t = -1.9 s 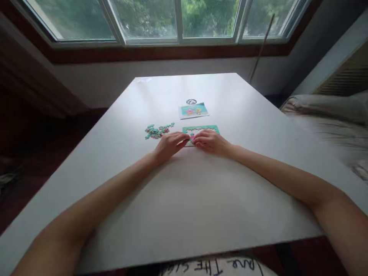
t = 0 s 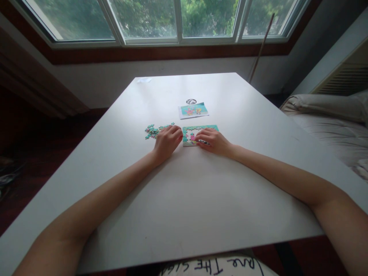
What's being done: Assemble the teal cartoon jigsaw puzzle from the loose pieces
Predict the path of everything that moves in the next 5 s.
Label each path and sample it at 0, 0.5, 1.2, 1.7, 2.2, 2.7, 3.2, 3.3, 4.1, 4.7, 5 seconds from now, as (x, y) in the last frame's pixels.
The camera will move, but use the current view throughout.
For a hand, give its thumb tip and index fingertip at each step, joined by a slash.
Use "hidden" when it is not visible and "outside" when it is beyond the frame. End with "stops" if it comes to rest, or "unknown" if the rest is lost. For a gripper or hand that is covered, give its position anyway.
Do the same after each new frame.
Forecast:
left hand: (181, 134)/(181, 137) (182, 135)/(183, 137) (184, 136)/(185, 140) (183, 138)/(189, 139) (183, 137)/(190, 138) (186, 138)/(191, 131) (185, 137)/(191, 130) (185, 137)/(191, 130) (186, 137)/(192, 133) (186, 136)/(191, 136) (186, 136)/(190, 137)

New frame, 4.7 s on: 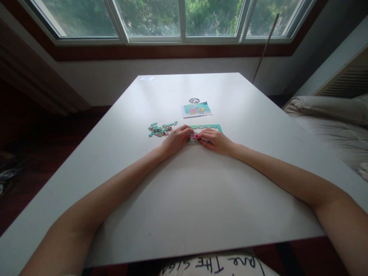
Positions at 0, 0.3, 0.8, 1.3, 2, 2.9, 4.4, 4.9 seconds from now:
pink patterned jigsaw piece: hidden hidden hidden hidden hidden (172, 133) (200, 136) (199, 136)
left hand: (189, 134)/(195, 135) (190, 134)/(194, 136) (184, 128)/(187, 129) (164, 123)/(167, 121) (159, 131)/(161, 130) (172, 136)/(168, 133) (194, 141)/(200, 141) (193, 140)/(198, 139)
right hand: (201, 141)/(197, 142) (201, 142)/(197, 142) (201, 141)/(197, 142) (202, 142)/(197, 142) (200, 142)/(196, 142) (204, 130)/(202, 135) (201, 131)/(203, 134) (201, 129)/(202, 132)

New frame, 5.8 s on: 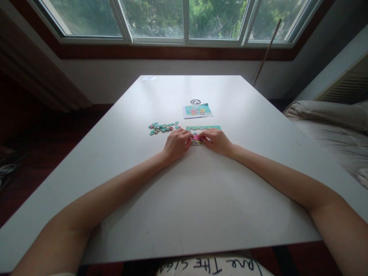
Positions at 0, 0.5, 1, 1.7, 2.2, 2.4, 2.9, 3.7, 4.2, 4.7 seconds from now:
teal patterned jigsaw piece: hidden hidden (159, 124) (196, 132) (205, 137) (205, 137) (205, 129) (203, 130) (196, 128) (197, 129)
left hand: (191, 139)/(193, 139) (161, 126)/(167, 122) (159, 128)/(161, 122) (190, 137)/(197, 136) (200, 146)/(206, 146) (199, 146)/(205, 146) (196, 144)/(202, 143) stops
right hand: (203, 138)/(199, 141) (203, 138)/(198, 141) (204, 139)/(198, 141) (201, 136)/(199, 136) (201, 139)/(199, 139) (201, 138)/(199, 138) (205, 129)/(203, 128) (204, 130)/(205, 130) (197, 127)/(197, 126) (199, 128)/(197, 128)

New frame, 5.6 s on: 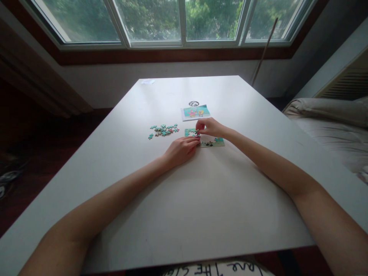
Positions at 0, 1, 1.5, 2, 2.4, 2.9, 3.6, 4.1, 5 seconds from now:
left hand: (195, 147)/(201, 145) (196, 147)/(201, 146) (196, 148)/(201, 146) (193, 144)/(196, 143) (193, 145)/(196, 145) (193, 144)/(196, 144) (193, 144)/(196, 144) (191, 138)/(192, 133) (190, 139)/(189, 137)

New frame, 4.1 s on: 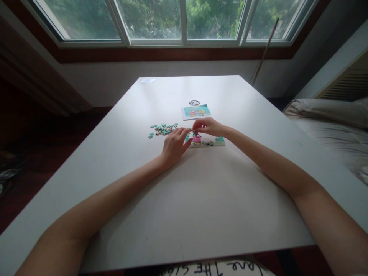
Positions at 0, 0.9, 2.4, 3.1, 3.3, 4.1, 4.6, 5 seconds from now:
teal patterned jigsaw piece: (195, 133) (191, 135) hidden hidden hidden hidden (190, 139) (190, 140)
left hand: (191, 138)/(192, 132) (190, 138)/(189, 136) (187, 139)/(194, 140) (189, 138)/(193, 138) (190, 139)/(193, 138) stops

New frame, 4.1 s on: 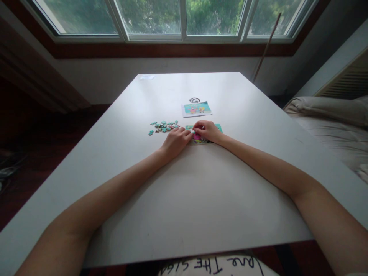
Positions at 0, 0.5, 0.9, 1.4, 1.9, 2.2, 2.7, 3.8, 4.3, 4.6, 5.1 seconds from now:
teal and dark jigsaw piece: hidden hidden hidden hidden hidden hidden (171, 125) (179, 128) (189, 128) (190, 128) (192, 130)
left hand: (189, 138)/(192, 137) (184, 135)/(191, 135) (184, 135)/(190, 137) (178, 130)/(182, 129) (183, 133)/(187, 136) (179, 131)/(185, 133) (172, 128)/(174, 123) (179, 130)/(183, 127) (184, 130)/(189, 131) (187, 134)/(189, 136) (188, 135)/(191, 138)
right hand: (196, 130)/(194, 131) (196, 130)/(194, 131) (196, 130)/(193, 131) (192, 134)/(189, 134) (192, 135)/(190, 136) (192, 134)/(191, 135) (192, 132)/(194, 135) (195, 125)/(194, 130) (195, 122)/(193, 125) (192, 124)/(191, 128) (192, 130)/(191, 129)

